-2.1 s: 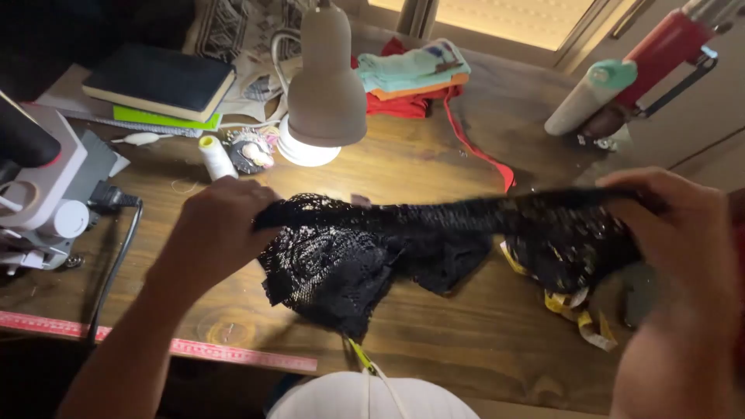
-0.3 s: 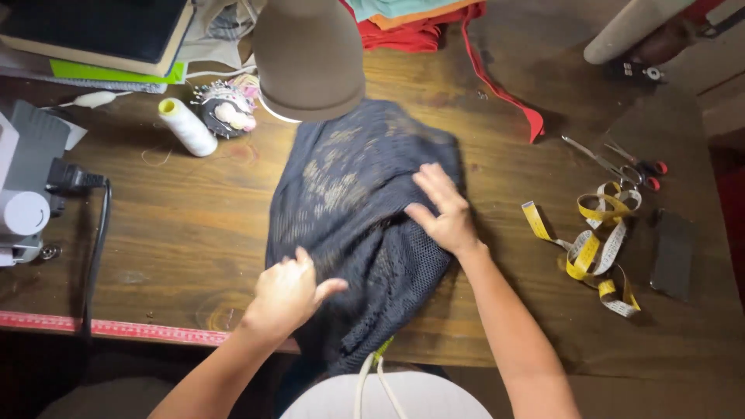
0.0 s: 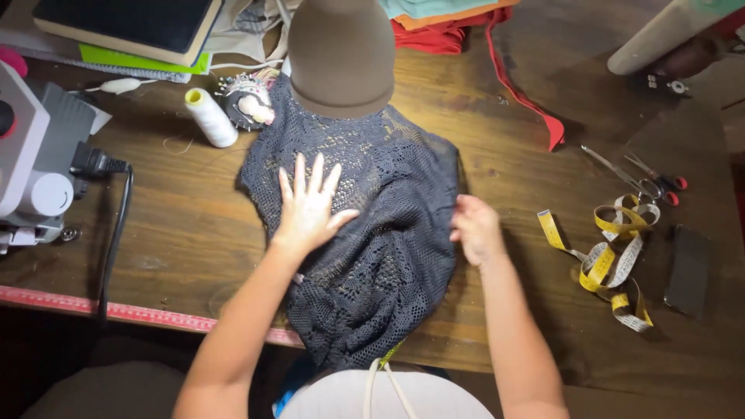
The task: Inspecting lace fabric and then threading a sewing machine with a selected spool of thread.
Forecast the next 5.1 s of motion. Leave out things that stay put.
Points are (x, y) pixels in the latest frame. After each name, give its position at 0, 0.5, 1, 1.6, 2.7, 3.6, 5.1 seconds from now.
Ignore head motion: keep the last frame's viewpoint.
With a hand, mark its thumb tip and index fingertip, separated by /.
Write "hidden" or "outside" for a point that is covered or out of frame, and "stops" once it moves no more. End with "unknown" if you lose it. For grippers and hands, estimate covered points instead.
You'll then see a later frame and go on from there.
black lace garment: (361, 221) (345, 232) (408, 190) (395, 189) (387, 194) (396, 181) (409, 186)
left hand: (358, 214)/(339, 172) (363, 224)/(353, 196) (349, 178)/(329, 144) (342, 250)/(338, 234) (408, 258)/(407, 255) (401, 180)/(394, 184) (278, 283)/(277, 282)
right hand: (452, 217)/(454, 201) (370, 258)/(380, 213) (597, 173)/(614, 159) (492, 265)/(502, 248) (477, 278)/(481, 248) (510, 242)/(514, 237) (557, 257)/(560, 261)

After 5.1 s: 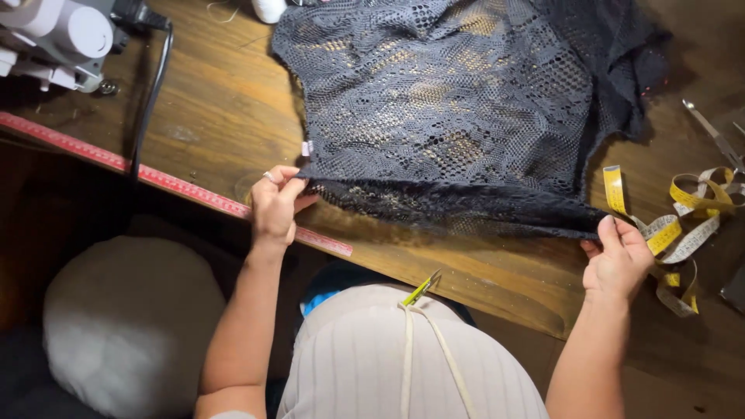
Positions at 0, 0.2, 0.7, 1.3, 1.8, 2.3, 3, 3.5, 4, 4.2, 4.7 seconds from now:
black lace garment: (460, 111) (467, 105) (474, 130) (488, 130) stops
left hand: (303, 177)/(302, 176) (304, 162)/(302, 156) (312, 219)/(325, 179) (238, 7)/(240, 3) outside outside outside outside outside outside outside
right hand: (608, 217)/(609, 221) (622, 211)/(628, 211) (609, 269)/(615, 263) (438, 195)/(463, 154) (439, 180)/(466, 148) (436, 173)/(464, 142) (438, 171)/(465, 140) (434, 171)/(462, 139) (435, 177)/(463, 146) stops

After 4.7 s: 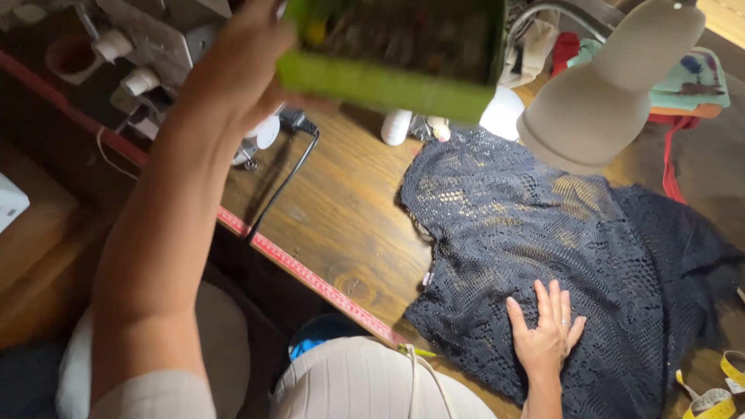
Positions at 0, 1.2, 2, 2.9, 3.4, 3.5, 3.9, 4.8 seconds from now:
green hinged box of bobbins: (390, 58) (396, 253) (395, 257) (392, 251) stops
small metal bobbin with dark thread: hidden hidden hidden hidden hidden hidden (381, 272) (398, 227)
left hand: (301, 42)/outside (388, 256)/(392, 242) (375, 273)/(387, 251) (374, 274)/(381, 253) (380, 283)/(384, 268) (384, 281)/(385, 269) (377, 277)/(379, 266) (395, 236)/(402, 222)
right hand: (510, 306)/(537, 283) (473, 301)/(474, 284) (422, 283)/(420, 270) (389, 279)/(391, 265) (410, 290)/(411, 283) (410, 290)/(412, 283) (406, 287)/(412, 281) (401, 274)/(406, 273)

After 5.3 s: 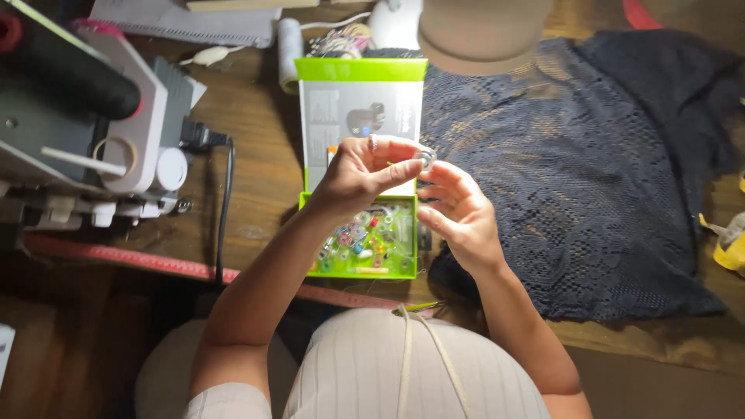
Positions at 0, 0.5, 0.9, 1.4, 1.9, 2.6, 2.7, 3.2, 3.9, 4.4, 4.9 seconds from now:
small metal bobbin with dark thread: (425, 159) (492, 175) (510, 180) (465, 214) (431, 250) (427, 254) (423, 253) (374, 221) (351, 241) hidden hidden
left hand: (419, 166)/(422, 156) (466, 180)/(469, 183) (378, 209)/(378, 202) (357, 236)/(360, 217) (384, 237)/(382, 231) (349, 220)/(348, 209) (331, 231)/(330, 217) (331, 240)/(320, 221) (335, 241)/(326, 226) (329, 239)/(324, 241) (326, 237)/(330, 248)
right hand: (417, 213)/(435, 165) (491, 176)/(498, 161) (513, 184)/(519, 171) (467, 219)/(474, 200) (431, 259)/(422, 242) (429, 261)/(420, 246) (426, 262)/(416, 247) (375, 222)/(368, 220) (355, 243)/(353, 239) (348, 245)/(347, 235) (340, 247)/(335, 230)

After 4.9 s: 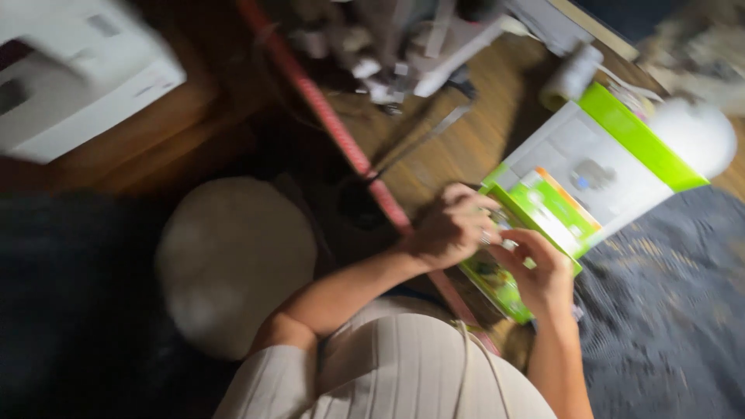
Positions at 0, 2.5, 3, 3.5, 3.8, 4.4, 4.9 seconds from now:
small silver bobbin: hidden hidden hidden (241, 57) (462, 217) (575, 276) (541, 271)
left hand: (491, 234)/(489, 244) (201, 45)/(196, 42) (248, 84)/(242, 76) (260, 64)/(247, 59) (461, 228)/(462, 207) (502, 264)/(499, 250) (522, 251)/(554, 224)

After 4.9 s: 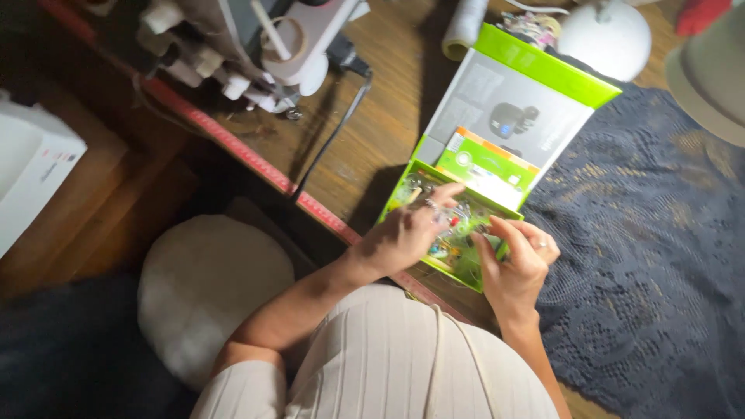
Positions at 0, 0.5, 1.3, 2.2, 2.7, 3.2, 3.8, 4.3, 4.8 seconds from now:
bobbin with black thread: (293, 114) (293, 114) (346, 167) (415, 206) (374, 176) (409, 200) hidden hidden (526, 206)
left hand: (451, 218)/(472, 182) (334, 152)/(332, 140) (352, 179)/(346, 157) (415, 215)/(407, 174) (375, 181)/(359, 149) (405, 209)/(404, 158) (364, 256)/(359, 202) (152, 323)/(108, 302) (500, 220)/(479, 252)
right hand: (475, 231)/(491, 219) (486, 232)/(496, 228) (442, 229)/(454, 220) (436, 225)/(436, 218) (492, 315)/(489, 310) (442, 238)/(451, 210) (363, 272)/(349, 256) (405, 247)/(399, 214) (529, 210)/(530, 191)

